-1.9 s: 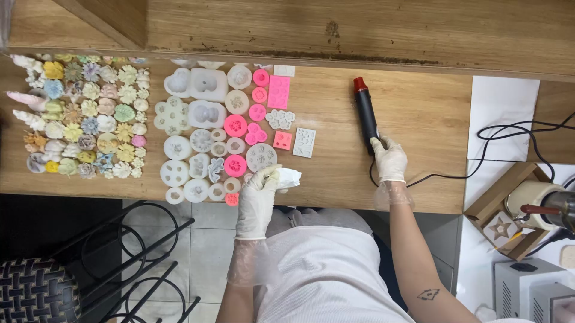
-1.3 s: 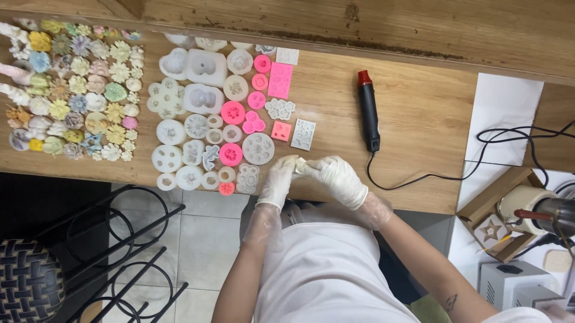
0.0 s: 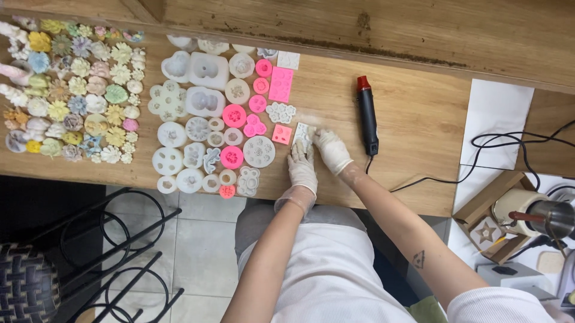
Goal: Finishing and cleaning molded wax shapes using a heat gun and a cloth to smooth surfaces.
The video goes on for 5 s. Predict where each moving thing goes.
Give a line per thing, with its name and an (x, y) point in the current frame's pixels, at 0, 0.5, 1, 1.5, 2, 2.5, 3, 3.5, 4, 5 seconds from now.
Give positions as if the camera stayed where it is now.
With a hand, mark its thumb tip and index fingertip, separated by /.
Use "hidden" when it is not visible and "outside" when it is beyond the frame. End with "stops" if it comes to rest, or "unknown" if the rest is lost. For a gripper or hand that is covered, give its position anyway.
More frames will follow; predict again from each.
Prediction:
small white wiping cloth: (314, 133) (305, 137) (311, 144) (313, 144) (322, 129) (314, 121) (312, 144) (318, 140) (324, 125) (354, 149)
left hand: (315, 171)/(309, 145) (318, 176)/(306, 148) (321, 181)/(310, 154) (321, 189)/(314, 155) (321, 192)/(314, 153) (320, 194)/(314, 152) (321, 193)/(313, 156) (322, 193)/(316, 150) (320, 194)/(317, 151) (327, 173)/(319, 160)
right hand: (314, 141)/(314, 135) (303, 140)/(300, 133) (308, 151)/(304, 142) (315, 152)/(309, 142) (320, 134)/(319, 124) (307, 124)/(307, 120) (311, 149)/(309, 142) (316, 145)/(316, 138) (322, 129)/(322, 125) (327, 153)/(335, 146)

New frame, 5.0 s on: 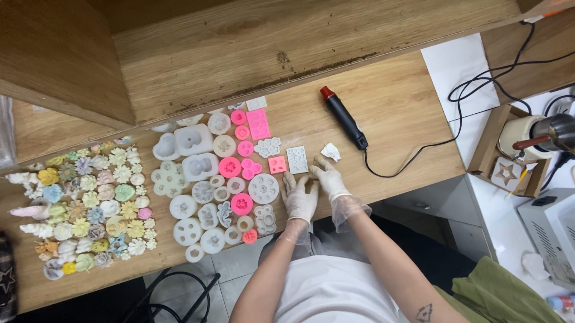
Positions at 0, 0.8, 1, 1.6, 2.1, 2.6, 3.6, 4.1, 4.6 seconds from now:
white rectangular leaf-pattern mold: (297, 160) (294, 157) (298, 154) (299, 164) (301, 167) (282, 179) (273, 182) (239, 45) (224, 66)
left hand: (318, 185)/(307, 177) (298, 169)/(294, 168) (297, 162)/(282, 160) (291, 167)/(294, 163) (279, 185)/(278, 170) (262, 205)/(266, 195) (240, 209)/(248, 198) (254, 207)/(258, 196) (270, 208)/(272, 200)
right hand: (312, 167)/(317, 158) (299, 161)/(306, 162) (300, 161)/(299, 162) (306, 160)/(302, 159) (310, 162)/(303, 159) (288, 193)/(282, 171) (288, 201)/(278, 167) (245, 39)/(212, 24) (249, 113)/outside

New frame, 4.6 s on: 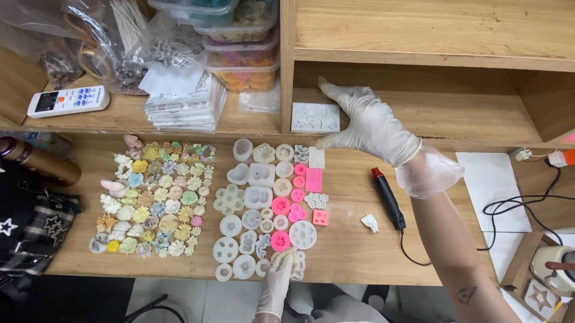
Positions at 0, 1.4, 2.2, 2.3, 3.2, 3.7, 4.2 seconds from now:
white scalloped multi-cavity mold: (298, 265) (298, 265) (298, 265) (298, 265) (281, 262) (285, 254) (278, 235)
left hand: (291, 256)/(295, 250) (286, 256)/(291, 251) (261, 277)/(268, 274) (262, 274)/(268, 272) (263, 277)/(270, 276) (281, 265)/(282, 257) (290, 254)/(289, 244)

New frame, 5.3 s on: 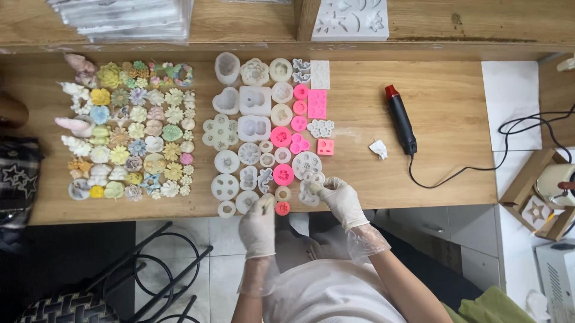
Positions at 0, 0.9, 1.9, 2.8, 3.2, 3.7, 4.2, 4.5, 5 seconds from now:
black heat gun with red tip: (401, 119) (401, 119) (398, 119) (397, 127) (413, 130) (421, 154) (388, 152) (382, 153) (383, 152)
white scalloped multi-cavity mold: (311, 188) (348, 167) (361, 161) (365, 146) (365, 159) stops
left hand: (271, 202)/(267, 201) (275, 223)/(270, 225) (348, 172)/(345, 148) (319, 141)/(341, 141) (337, 155)/(344, 155) (353, 168)/(331, 161) (331, 187)/(326, 182) (324, 190)/(323, 185) (324, 195)/(325, 190)
right hand: (312, 187)/(318, 188) (349, 169)/(344, 170) (408, 149)/(423, 138) (396, 146)/(403, 144) (424, 136)/(411, 139) (436, 161)/(430, 149) (393, 164)/(388, 145) (385, 164)/(382, 145) (387, 159)/(384, 142)

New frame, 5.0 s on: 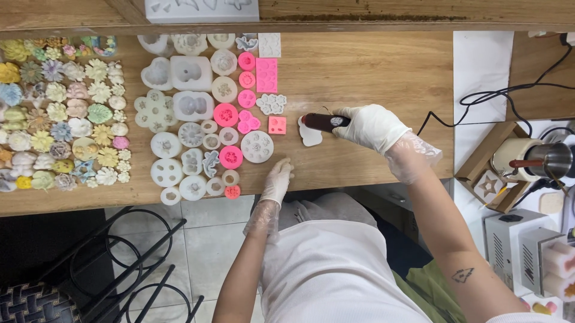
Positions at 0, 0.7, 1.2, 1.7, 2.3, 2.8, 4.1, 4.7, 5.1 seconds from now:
black heat gun with red tip: (332, 123) (330, 124) (338, 129) (345, 128) (350, 127) (347, 119) (347, 134) (340, 134) (335, 131)
right hand: (336, 130)/(336, 110) (333, 132)/(335, 114) (341, 135)/(343, 119) (346, 134)/(350, 118) (352, 131)/(356, 118) (347, 125)/(353, 111) (349, 137)/(355, 125) (340, 138)/(346, 125) (336, 139)/(341, 123)

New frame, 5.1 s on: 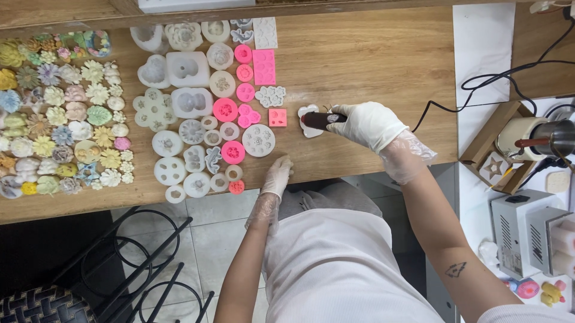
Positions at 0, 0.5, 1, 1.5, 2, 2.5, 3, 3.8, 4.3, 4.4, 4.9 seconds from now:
black heat gun with red tip: (330, 121) (338, 121) (345, 113) (368, 112) (388, 100) (385, 96) (384, 100) stops
small white wiping cloth: (335, 109) (335, 109) (335, 109) (335, 109) (335, 109) (335, 109) (332, 107) (308, 115) (309, 132) (316, 111) (311, 116)
white scalloped multi-cavity mold: (310, 121) (310, 121) (310, 121) (310, 121) (310, 121) (310, 121) (303, 112) (304, 111) (304, 115) (303, 114) (300, 114)
left hand: (288, 160)/(289, 157) (288, 162)/(289, 158) (288, 160)/(290, 156) (290, 160)/(292, 157) (287, 165)/(288, 163) (306, 147)/(306, 144) (294, 127)/(298, 125) (290, 125)/(299, 123) (290, 126)/(296, 126) stops
right hand: (330, 130)/(335, 113) (337, 130)/(343, 115) (346, 122)/(359, 112) (385, 122)/(373, 124) (405, 113)/(391, 110) (404, 116)/(420, 112) (334, 114)/(334, 101) (314, 124)/(304, 111) (314, 133)/(305, 126) (319, 118)/(310, 110) (311, 115)/(311, 116)

